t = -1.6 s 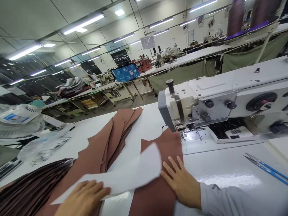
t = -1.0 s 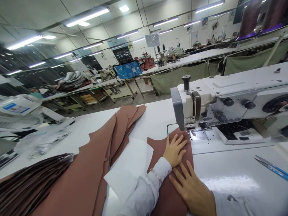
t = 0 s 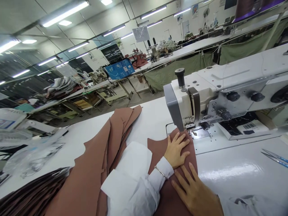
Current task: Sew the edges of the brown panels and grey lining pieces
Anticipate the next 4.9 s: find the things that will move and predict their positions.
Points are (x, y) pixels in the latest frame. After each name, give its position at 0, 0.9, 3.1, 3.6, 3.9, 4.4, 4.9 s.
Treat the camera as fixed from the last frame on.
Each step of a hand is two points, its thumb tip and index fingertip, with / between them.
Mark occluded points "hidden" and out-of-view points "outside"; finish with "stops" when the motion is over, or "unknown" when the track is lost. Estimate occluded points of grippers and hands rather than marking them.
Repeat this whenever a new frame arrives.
brown panel: (171, 180) (174, 180) (172, 197) (179, 183) (181, 185) (184, 187) (185, 187)
left hand: (189, 154)/(190, 142) (191, 145)/(190, 136) (189, 188)/(195, 183) (188, 149)/(192, 142) (190, 152)/(192, 145) (192, 159)/(195, 151) (195, 154)/(193, 141)
right hand: (178, 191)/(172, 182) (183, 188)/(176, 177) (193, 173)/(190, 174) (195, 176)/(188, 174) (197, 178)/(190, 178) (202, 187)/(197, 191) (202, 187)/(200, 192)

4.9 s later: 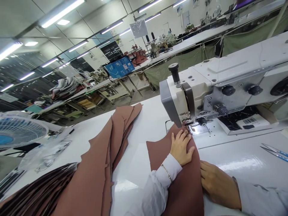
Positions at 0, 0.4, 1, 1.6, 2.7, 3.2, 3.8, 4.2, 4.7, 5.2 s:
brown panel: (184, 180) (182, 177) (178, 179) (171, 192) (172, 182) (173, 192) (176, 197) (175, 197) (177, 196) (181, 191)
left hand: (194, 150)/(192, 136) (193, 148)/(192, 135) (195, 161)/(193, 143) (181, 190)/(193, 163) (186, 167)/(196, 150) (187, 184)/(197, 161) (190, 185)/(196, 160) (190, 186)/(196, 160) (189, 186)/(196, 160) (201, 168)/(198, 148)
right hand: (200, 180)/(197, 185) (199, 178)/(195, 181) (194, 178)/(188, 173) outside/(185, 193) (192, 202)/(190, 195) (197, 209)/(190, 195) outside/(192, 206) outside/(193, 207) (197, 212)/(191, 205) (197, 208)/(199, 210)

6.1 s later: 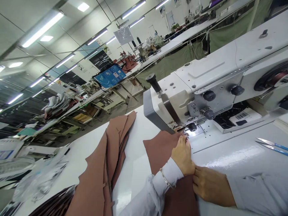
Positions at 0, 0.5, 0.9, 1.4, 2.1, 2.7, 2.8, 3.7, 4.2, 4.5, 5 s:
brown panel: (178, 189) (177, 192) (177, 190) (175, 179) (177, 176) (181, 178) (182, 175) (182, 177) (183, 175) (183, 170) (185, 172)
left hand: (191, 164)/(189, 142) (186, 167)/(191, 154) (186, 166)/(192, 154) (185, 160)/(187, 142) (184, 155)/(187, 144) (183, 157)/(187, 149) (183, 153)/(186, 146) (190, 163)/(189, 145) (189, 154)/(186, 138) (189, 153)/(187, 142) (191, 154)/(188, 144)
right hand: (193, 185)/(190, 185) (192, 191)/(194, 195) (192, 189)/(193, 194) (190, 170)/(192, 176) (189, 154)/(190, 160) (190, 164)/(186, 159) (190, 161)/(185, 154) (205, 170)/(189, 163) (196, 176)/(193, 175) (197, 182)/(191, 179) (197, 179)/(189, 176)

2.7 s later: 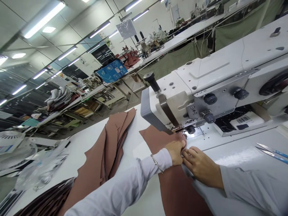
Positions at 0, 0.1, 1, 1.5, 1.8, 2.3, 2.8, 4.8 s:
brown panel: (176, 179) (178, 175) (178, 178) (179, 176) (179, 171) (181, 173) (181, 165) hidden
left hand: (180, 157)/(185, 150) (181, 154)/(184, 147) (187, 164)/(187, 146) (186, 155)/(185, 139) (187, 154)/(185, 143) (188, 155)/(186, 145) (183, 140)/(182, 136) (211, 149)/(209, 149)
right hand: (187, 165)/(183, 160) (187, 162)/(183, 155) (201, 173)/(186, 165) (192, 178)/(189, 177) (193, 184)/(187, 181) (192, 181)/(184, 177) (185, 169)/(179, 163) unknown

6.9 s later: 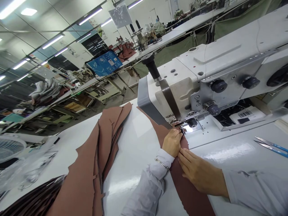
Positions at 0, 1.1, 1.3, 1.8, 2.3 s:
brown panel: (179, 161) (182, 157) (182, 158) (181, 155) (178, 152)
left hand: (181, 135)/(184, 136) (181, 143)/(184, 136) (180, 144)/(184, 136) (177, 138)/(182, 132) (178, 138)/(182, 130)
right hand: (181, 175)/(177, 160) (187, 154)/(183, 142) (188, 155)/(182, 144) (184, 148)/(181, 139) (186, 165)/(182, 155)

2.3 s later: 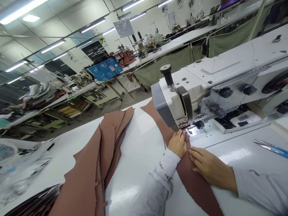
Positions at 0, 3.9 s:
brown panel: (184, 155) outside
left hand: (183, 141)/(186, 133) outside

